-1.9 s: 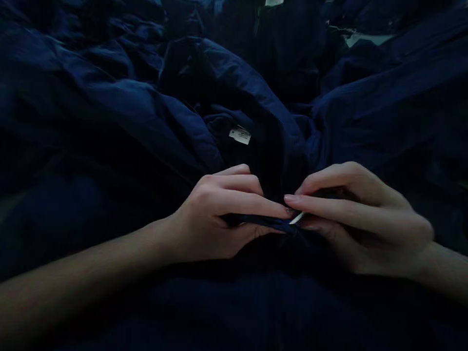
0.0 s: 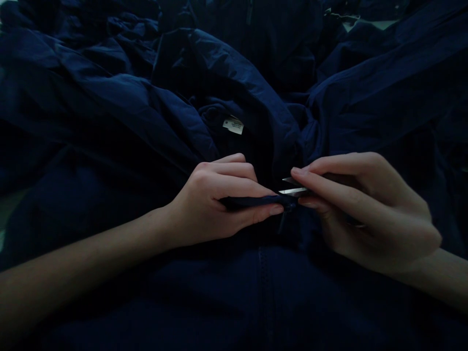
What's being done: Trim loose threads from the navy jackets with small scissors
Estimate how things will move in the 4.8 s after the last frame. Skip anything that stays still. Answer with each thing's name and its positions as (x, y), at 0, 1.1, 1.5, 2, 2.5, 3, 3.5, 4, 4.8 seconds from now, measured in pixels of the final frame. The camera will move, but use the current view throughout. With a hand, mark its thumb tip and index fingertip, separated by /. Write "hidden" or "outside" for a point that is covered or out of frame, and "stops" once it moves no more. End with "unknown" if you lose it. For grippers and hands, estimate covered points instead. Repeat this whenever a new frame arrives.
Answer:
small thread scissors: (307, 188) (344, 220) (334, 227) (329, 236) (333, 206) (337, 193) (319, 186) (301, 200) (319, 194)
left hand: (279, 209)/(279, 206) (278, 208)/(282, 205) (276, 203)/(271, 206) (277, 197)/(267, 207) (278, 197)/(283, 206) (275, 207)/(282, 212) (273, 193)/(281, 203) (277, 197)/(280, 206) (277, 220)/(282, 212)
right hand: (308, 196)/(292, 178) (291, 219)/(293, 205) (292, 212)/(291, 213) (290, 216)/(290, 222) (282, 214)/(294, 206) (283, 202)/(310, 184) (302, 196)/(292, 181) (295, 199)/(278, 199) (296, 214)/(284, 184)

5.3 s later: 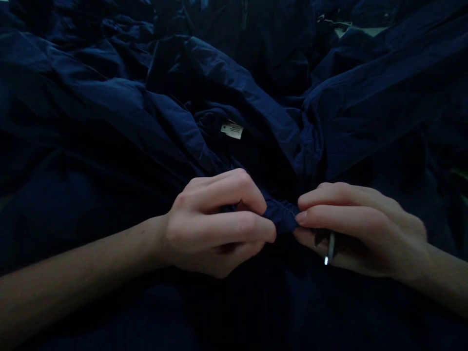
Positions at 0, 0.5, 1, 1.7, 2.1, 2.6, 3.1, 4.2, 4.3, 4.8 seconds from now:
small thread scissors: (330, 244) (324, 239) (308, 212) (301, 217) (296, 219) (297, 223) (294, 223) (344, 246) (330, 233) (366, 226)
left hand: (270, 233)/(273, 249) (289, 239)/(284, 212) (288, 244)/(282, 217) (288, 240)/(276, 220) (288, 244)/(278, 220) (289, 241)/(277, 221) (289, 236)/(278, 218) (284, 233)/(281, 220) (286, 240)/(281, 219) (262, 223)/(264, 235)
right hand: (297, 231)/(293, 232) (291, 238)/(293, 231) (306, 220)/(300, 217) (298, 219)/(280, 219) (303, 217)/(282, 211) (301, 223)/(280, 222) (306, 221)/(279, 226) (296, 229)/(283, 218) (294, 222)/(278, 213) (317, 203)/(319, 218)

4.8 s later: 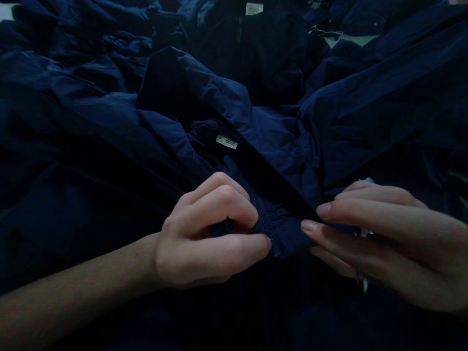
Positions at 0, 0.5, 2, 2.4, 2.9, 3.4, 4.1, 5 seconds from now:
small thread scissors: (363, 239) (374, 249) (330, 207) (312, 206) (336, 194) (327, 196) (348, 191) (345, 189)
navy hooded jacket: (263, 279) (261, 283) (258, 256) (256, 254) (257, 255) (257, 254) (256, 253) (256, 259)
left hand: (259, 236)/(261, 249) (258, 225)/(242, 257) (265, 194)/(276, 201) (257, 172)/(259, 186) (268, 201)/(266, 185) (262, 203)/(276, 161) (254, 166)/(257, 193) (255, 199)/(267, 174)
right hand: (314, 215)/(317, 230) (316, 240)/(315, 258) (295, 195)/(292, 203) (282, 210)/(275, 180) (303, 178)/(294, 179) (288, 195)/(289, 183) (309, 179)/(310, 189) (307, 176)/(309, 186)

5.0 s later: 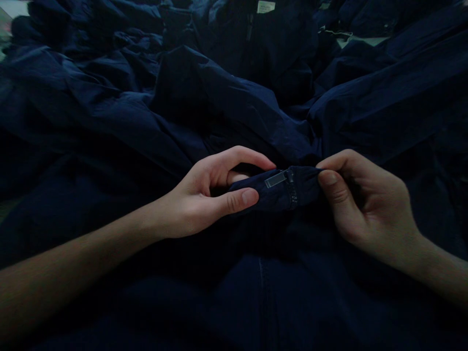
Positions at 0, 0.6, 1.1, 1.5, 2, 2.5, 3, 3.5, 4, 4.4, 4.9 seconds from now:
small thread scissors: (355, 190) (350, 186) (330, 235) (305, 215) (325, 224) (317, 221) (338, 206) (337, 208) (308, 198) (304, 198) (301, 199)
left hand: (264, 197)/(277, 173) (269, 207)/(288, 183) (278, 223)/(295, 196) (277, 218)/(291, 201) (279, 220)/(292, 197) (274, 219)/(293, 178) (273, 218)/(301, 183) (271, 217)/(288, 198) (274, 219)/(284, 194) stops
right hand: (316, 176)/(318, 186) (305, 183)/(305, 172) (289, 218)/(281, 213) (292, 206)/(289, 215) (289, 214)/(284, 211) (292, 212)/(290, 221) (297, 202)/(306, 211) (310, 214)/(294, 199) (303, 205)/(295, 190) (299, 205)/(290, 191) (298, 210)/(286, 193)

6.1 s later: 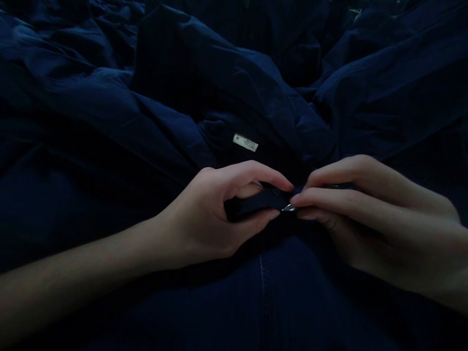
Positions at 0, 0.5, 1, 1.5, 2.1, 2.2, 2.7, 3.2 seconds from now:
small thread scissors: (306, 203) (327, 175) (337, 183) (343, 172) hidden hidden hidden hidden
navy hooded jacket: (263, 253) (262, 253) (263, 247) (260, 249) (254, 271) (250, 264) (232, 127) (249, 203)
left hand: (279, 215)/(290, 192) (281, 207)/(295, 176) (270, 164)/(278, 156) (269, 175)/(277, 162) (213, 134)/(202, 77) (200, 118)/(196, 92) outside outside/(1, 43)
right hand: (306, 210)/(289, 206) (326, 185)/(316, 165) (300, 195)/(301, 164) (303, 169)/(301, 152) (306, 166)/(308, 129) (305, 143)/(299, 135) unknown

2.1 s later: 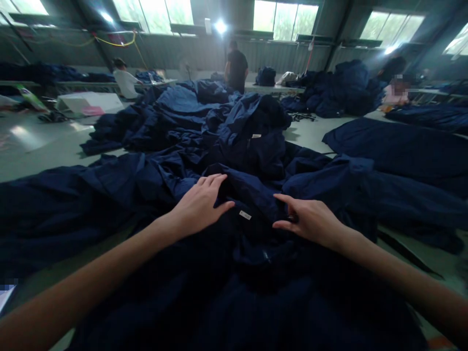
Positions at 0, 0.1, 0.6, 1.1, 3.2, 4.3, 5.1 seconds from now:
small thread scissors: hidden hidden hidden hidden (376, 262) (299, 230) hidden
navy hooded jacket: (252, 278) (250, 279) (241, 203) (249, 239) (246, 228) (247, 218) (248, 199)
left hand: (232, 204)/(228, 180) (224, 194)/(222, 181) (230, 108)/(223, 113) (153, 162)/(143, 165) (91, 141)/(89, 146) (160, 242)/(175, 246) (254, 215)/(256, 200)
right hand: (275, 219)/(273, 203) (275, 207)/(271, 203) (280, 81)/(283, 98) (342, 177)/(345, 179) (368, 248)/(338, 243) (284, 234)/(290, 231) (266, 219)/(266, 198)

